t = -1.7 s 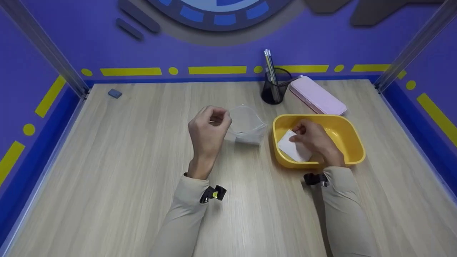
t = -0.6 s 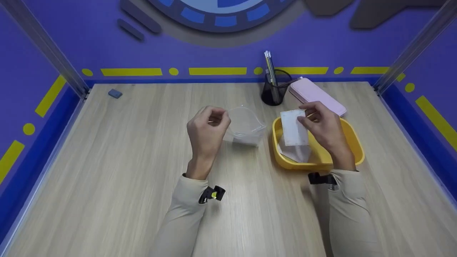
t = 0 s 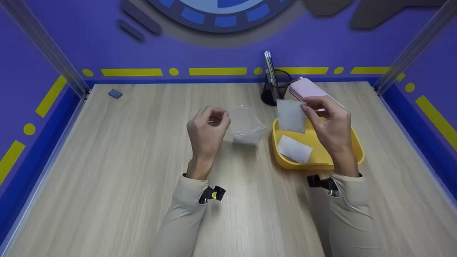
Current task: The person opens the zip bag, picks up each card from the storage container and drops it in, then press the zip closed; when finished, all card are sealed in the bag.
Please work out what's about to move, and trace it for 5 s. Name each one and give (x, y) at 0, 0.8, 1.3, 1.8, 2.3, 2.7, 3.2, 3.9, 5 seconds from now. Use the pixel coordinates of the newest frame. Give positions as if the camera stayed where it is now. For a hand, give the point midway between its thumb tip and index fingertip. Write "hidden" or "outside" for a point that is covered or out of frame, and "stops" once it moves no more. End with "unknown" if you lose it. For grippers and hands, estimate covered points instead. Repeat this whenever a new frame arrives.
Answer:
white card: (291, 116) (284, 102) (269, 106) (258, 111) (251, 118) (248, 121) (247, 125) stops
right hand: (306, 106) (311, 107) (302, 113) (287, 116) (275, 121) (270, 122) (266, 124) stops

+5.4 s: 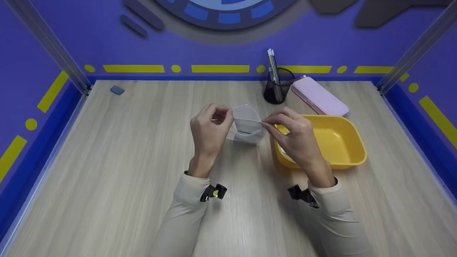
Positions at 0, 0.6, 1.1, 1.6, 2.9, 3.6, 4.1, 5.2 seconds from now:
white card: (248, 126) (248, 138) hidden hidden hidden hidden hidden hidden
white card: (290, 152) (290, 152) (290, 152) (290, 152) (296, 149) (294, 138) (283, 124) hidden
right hand: (266, 127) (284, 121) (289, 123) (292, 135) (295, 138) (303, 120) (311, 109) (288, 112)

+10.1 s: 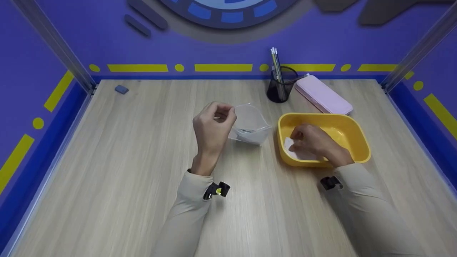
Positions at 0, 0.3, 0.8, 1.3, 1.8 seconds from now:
white card: (299, 150) (300, 149) (301, 142) (293, 126) (284, 106)
right hand: (293, 146) (294, 144) (299, 132) (304, 116) (308, 108)

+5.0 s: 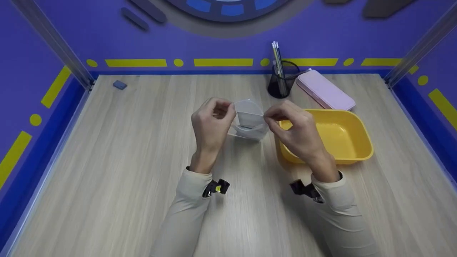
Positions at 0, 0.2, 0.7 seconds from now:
white card: (250, 120) (250, 121) (250, 132)

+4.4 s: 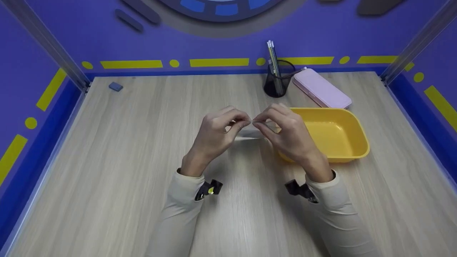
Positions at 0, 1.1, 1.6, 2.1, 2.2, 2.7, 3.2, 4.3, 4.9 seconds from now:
clear plastic zip bag: (251, 131) (251, 132) (252, 133) (251, 128) (251, 127) (249, 125) (248, 124) (244, 123) (243, 126)
left hand: (251, 125) (253, 127) (254, 128) (251, 126) (250, 125) (243, 121) (238, 118) (230, 114) (229, 113)
right hand: (258, 126) (259, 127) (260, 128) (263, 126) (264, 125) (269, 123) (273, 121) (277, 120) (279, 120)

